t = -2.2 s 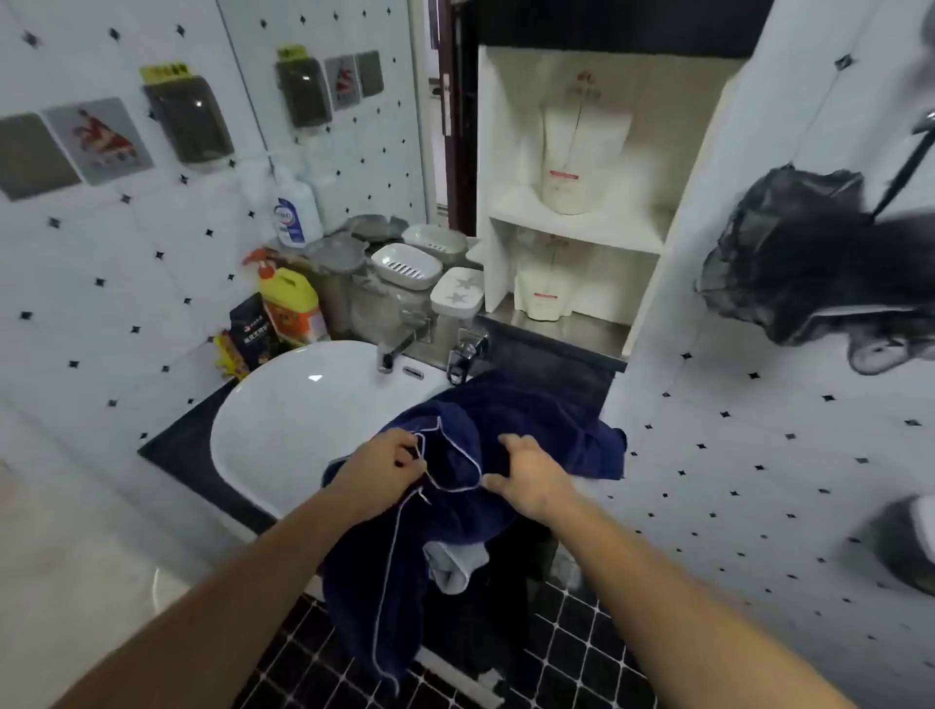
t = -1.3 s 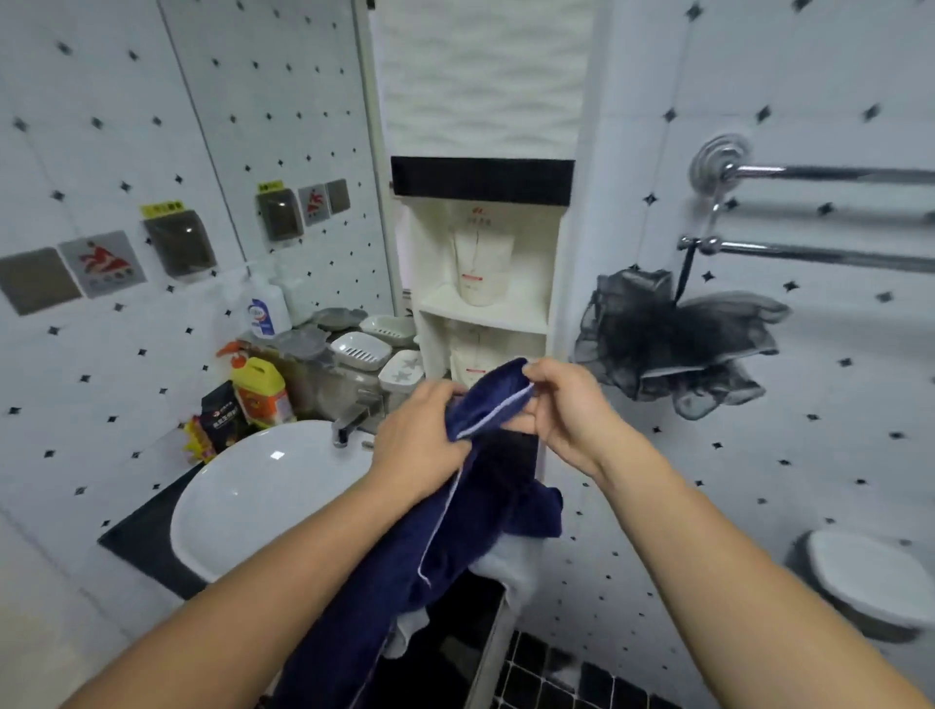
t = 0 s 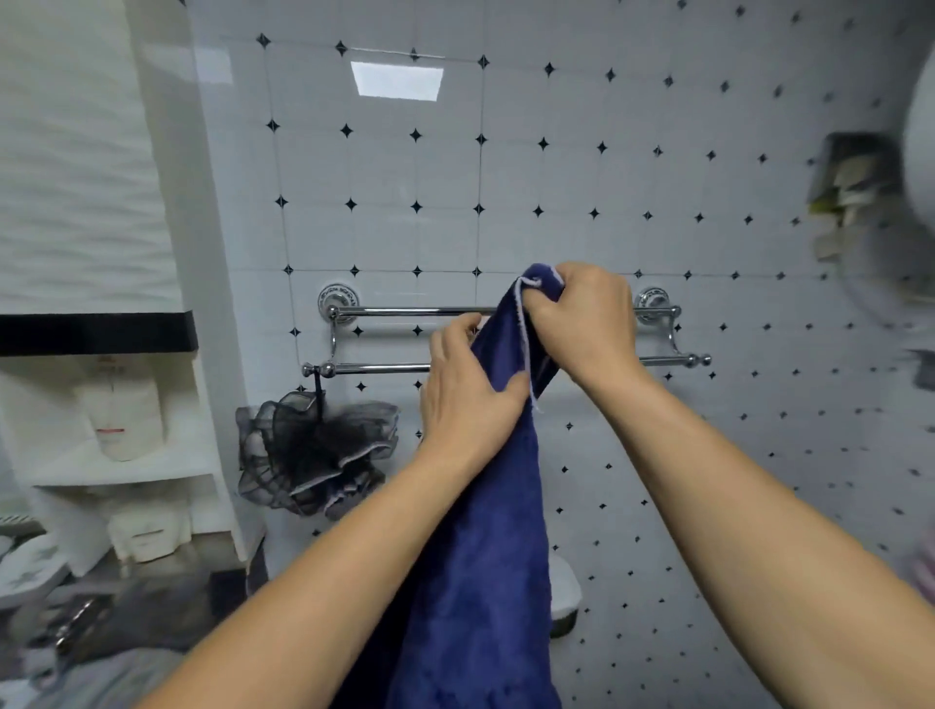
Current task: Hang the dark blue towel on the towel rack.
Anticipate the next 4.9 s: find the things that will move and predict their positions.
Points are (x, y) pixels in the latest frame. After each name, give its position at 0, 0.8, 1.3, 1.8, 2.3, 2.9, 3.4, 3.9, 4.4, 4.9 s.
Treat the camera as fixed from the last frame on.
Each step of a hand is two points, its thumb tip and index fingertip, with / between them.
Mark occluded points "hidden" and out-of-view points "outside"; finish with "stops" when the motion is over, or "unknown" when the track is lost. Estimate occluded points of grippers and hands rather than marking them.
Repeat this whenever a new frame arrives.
dark blue towel: (482, 563) (557, 542) (514, 578) (476, 569) (492, 552) (496, 607) (482, 629) (522, 660) (535, 671) (490, 667)
left hand: (533, 367)/(486, 325) (517, 445)/(551, 432) (477, 418)/(504, 410) (479, 537)/(444, 477) (360, 528)/(355, 512) (472, 478)/(484, 444) (490, 466)/(479, 485) (424, 445)/(418, 474) (462, 471)/(460, 490) (475, 488)/(472, 501)
right hand: (535, 290)/(549, 305) (594, 292)/(602, 307) (526, 452)/(510, 366) (503, 394)/(506, 404) (576, 373)/(585, 382) (486, 463)/(475, 457) (507, 469)/(500, 457) (571, 500)/(593, 497) (560, 500)/(586, 509) (494, 503)/(496, 464)

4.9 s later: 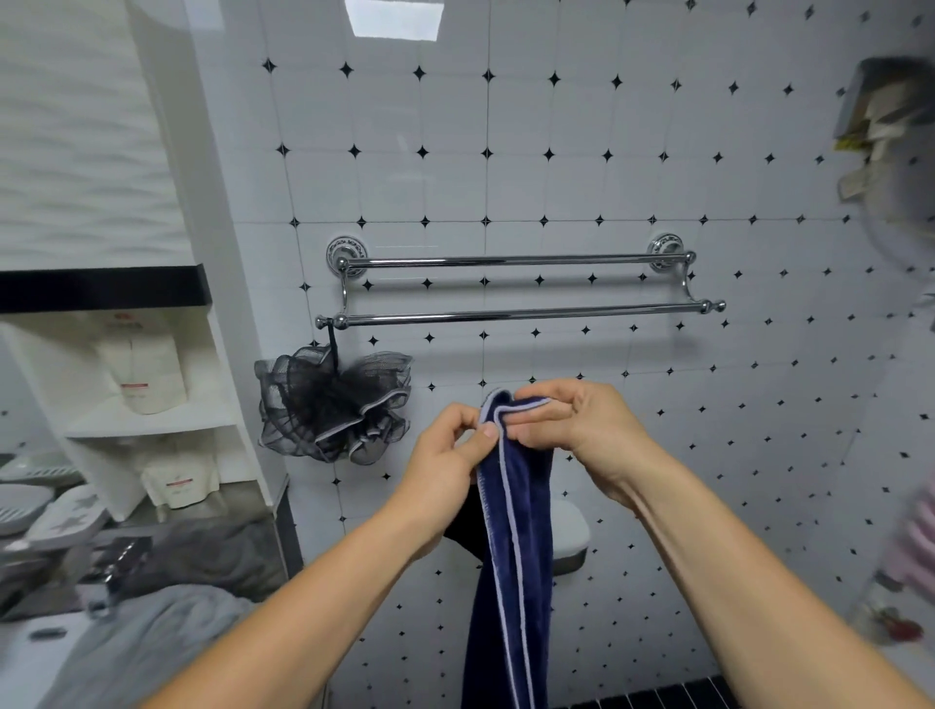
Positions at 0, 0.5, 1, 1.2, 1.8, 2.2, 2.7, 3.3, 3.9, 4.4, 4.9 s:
dark blue towel: (511, 585) (506, 585) (468, 553) (455, 557) (437, 566) (464, 597) (486, 677) (464, 667) (491, 604) (518, 597) (505, 604)
left hand: (493, 427)/(491, 438) (491, 425)/(503, 424) (411, 377)/(430, 382) (376, 377)/(394, 382) (335, 390)/(344, 395) (350, 406)/(358, 415) (344, 430)/(349, 443) (333, 447)/(335, 461) (359, 453)/(359, 471) (368, 453)/(373, 470) (373, 441)/(373, 459)
right hand: (512, 439)/(513, 404) (490, 410)/(496, 413) (565, 556)/(607, 543) (592, 534)/(624, 534) (599, 436)/(622, 450) (589, 459)/(626, 471) (599, 557)/(650, 539) (590, 499)/(631, 492) (610, 462)/(645, 469) (622, 457)/(663, 466) (627, 459)/(624, 456)

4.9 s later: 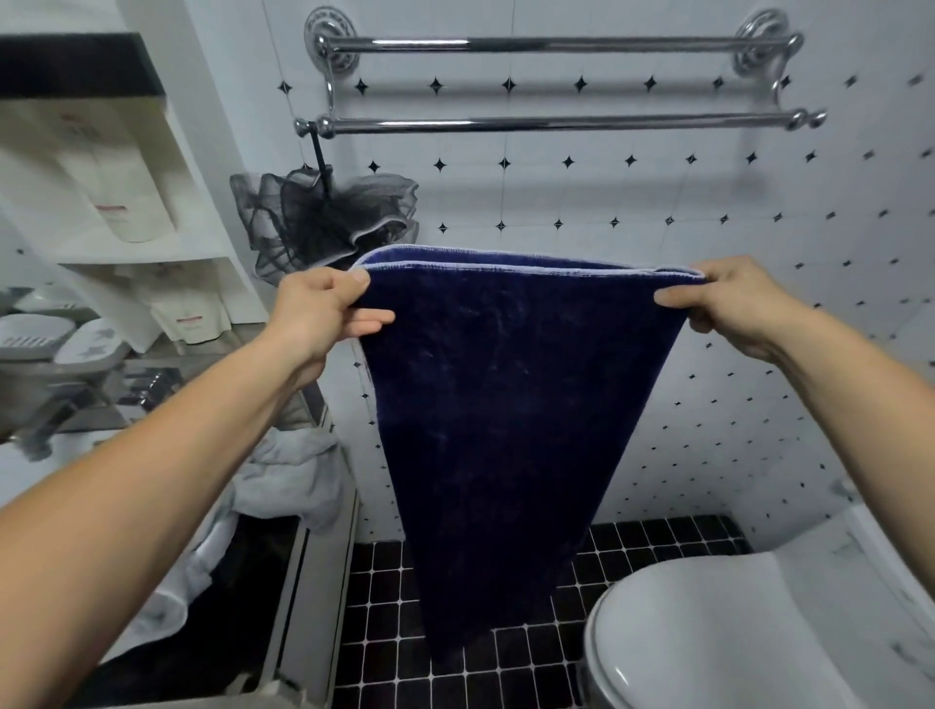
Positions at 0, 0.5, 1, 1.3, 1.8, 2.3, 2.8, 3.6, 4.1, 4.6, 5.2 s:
dark blue towel: (504, 439) (487, 440) (548, 349) (578, 268) (571, 194) (573, 144) (582, 143) (582, 157) (566, 197) (553, 244) (574, 198)
left hand: (365, 270)/(366, 290) (358, 270)/(359, 289) (417, 170)/(423, 184) (459, 136)/(459, 142) (447, 104)/(454, 105) (454, 40)/(465, 15) (472, 42)/(460, 43) (473, 45)/(474, 91) (474, 204)/(481, 220) (483, 379)/(479, 391) (485, 164)/(466, 151)
right hand: (656, 305)/(654, 300) (660, 282)/(658, 273) (722, 231)/(719, 206) (708, 176)/(703, 166) (677, 89)/(686, 88) (698, 52)/(715, 48) (698, 25)/(712, 32) (709, 35)/(689, 81) (663, 199)/(663, 240) (638, 374)/(647, 396) (682, 151)/(689, 142)

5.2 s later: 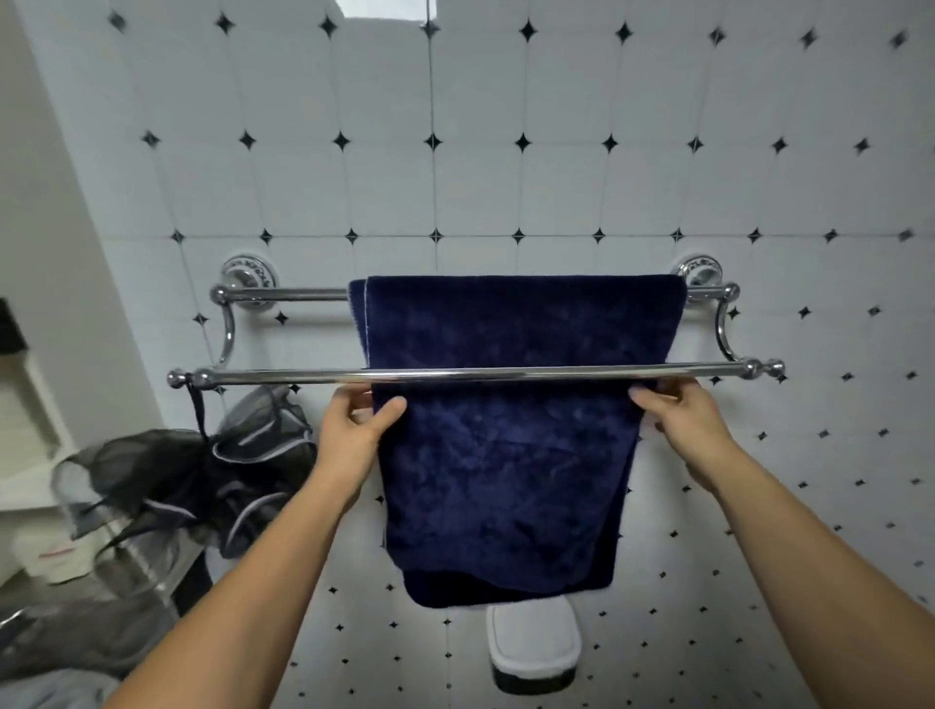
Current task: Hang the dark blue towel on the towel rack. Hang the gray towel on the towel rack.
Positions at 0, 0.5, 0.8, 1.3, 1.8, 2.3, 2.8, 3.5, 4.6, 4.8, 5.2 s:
dark blue towel: (508, 439) (521, 446) (522, 455) (536, 472) (516, 455) (534, 463) (527, 471) (513, 441) (503, 454) stops
left hand: (402, 402)/(384, 386) (404, 410)/(391, 428) (409, 378)/(401, 375) (387, 409)/(379, 420) (362, 304)/(344, 315) (375, 279)/(366, 302) (343, 282)/(335, 307) (357, 308)/(333, 289) (169, 438)/(178, 382) (1, 593)/(29, 522) outside
right hand: (630, 388)/(637, 379) (653, 400)/(644, 400) (642, 411)/(643, 400) (646, 440)/(641, 439) (662, 305)/(679, 317) (659, 304)/(687, 288) (636, 300)/(657, 304) (632, 323)/(669, 331) (419, 415)/(425, 385) (368, 530)/(385, 487) outside

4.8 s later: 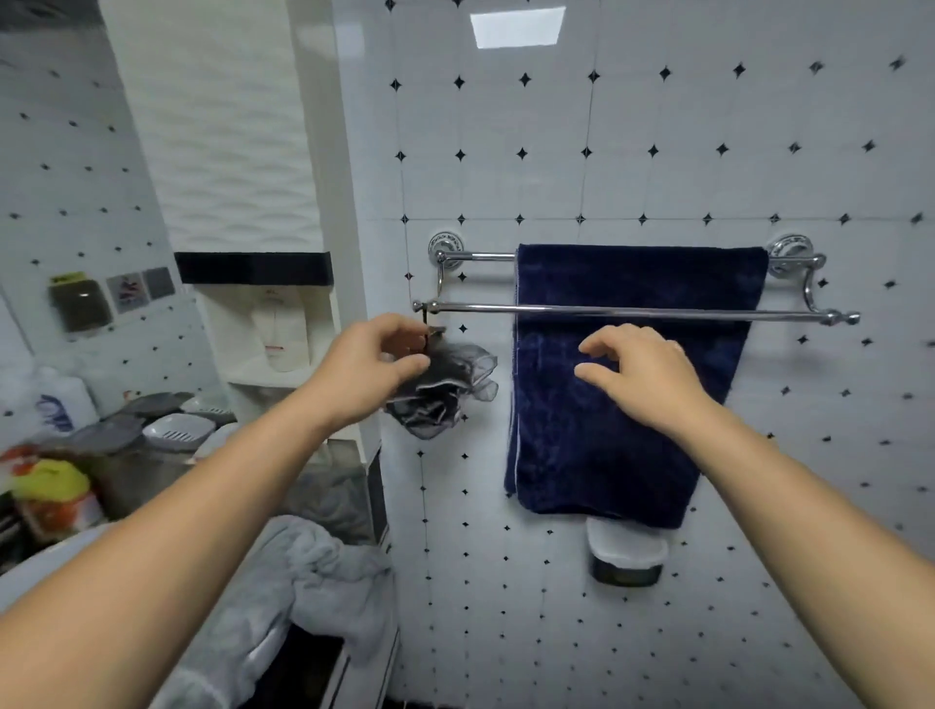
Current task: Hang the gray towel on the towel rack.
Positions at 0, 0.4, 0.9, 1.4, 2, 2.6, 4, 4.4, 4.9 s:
gray towel: (263, 607) (263, 607) (258, 586) (275, 583) (181, 613) (95, 612) (374, 590) (543, 525) (613, 491)
left hand: (425, 363)/(430, 336) (226, 521)/(232, 495) (68, 629)/(74, 608) (75, 650)/(74, 647) (178, 501)/(183, 533) (55, 473)/(92, 458) (401, 436)/(384, 367) (464, 435)/(466, 447) (598, 406)/(590, 399)
right hand: (577, 364)/(581, 349) (364, 539)/(374, 523) (207, 644)/(210, 635) (204, 631)/(217, 644) (152, 574)/(142, 569) (105, 497)/(80, 474) (395, 382)/(382, 374) (561, 348)/(558, 329) (617, 336)/(616, 345)

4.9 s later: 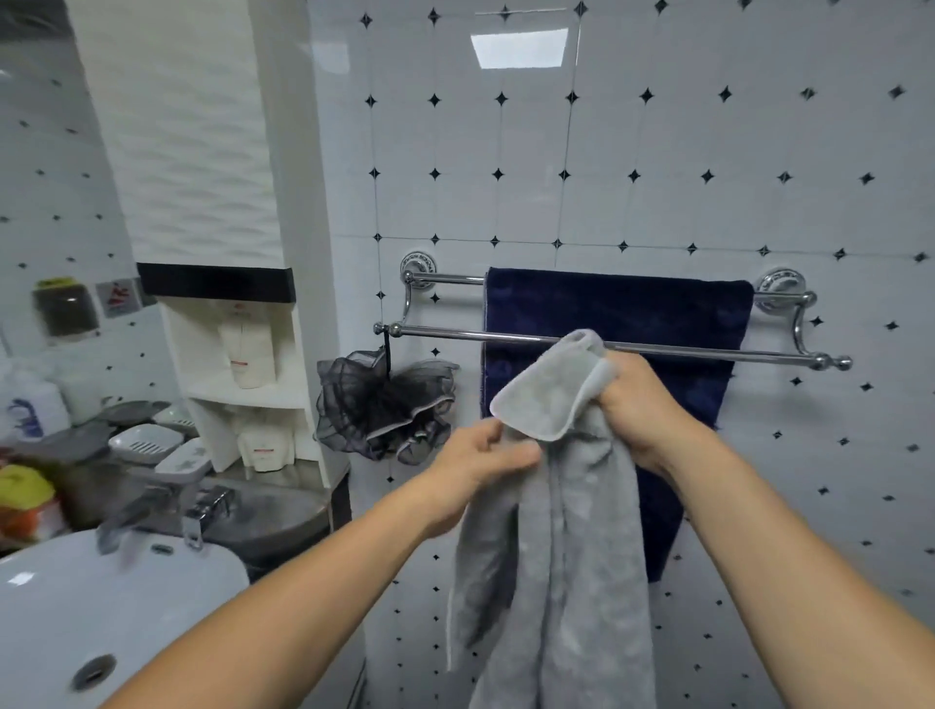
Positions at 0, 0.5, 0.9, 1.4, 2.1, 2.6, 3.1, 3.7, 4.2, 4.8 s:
gray towel: (562, 548) (539, 541) (552, 534) (562, 572) (569, 573) (542, 564) (531, 553) (556, 572) (585, 573) (578, 575)
left hand: (538, 456)/(536, 446) (490, 450)/(485, 450) (522, 479)/(525, 461) (522, 403)/(533, 426) (581, 405)/(595, 449) (552, 411)/(552, 428) (529, 388)/(529, 405) (473, 448)/(463, 438) (476, 408)/(466, 424) (480, 420)/(473, 395)
right hand: (559, 380)/(556, 390) (620, 411)/(623, 363) (586, 411)/(575, 407) (666, 433)/(667, 435) (562, 464)/(557, 462) (529, 547)/(549, 542) (567, 533)/(573, 523) (704, 469)/(726, 481) (751, 463)/(757, 465) (746, 472)/(746, 466)

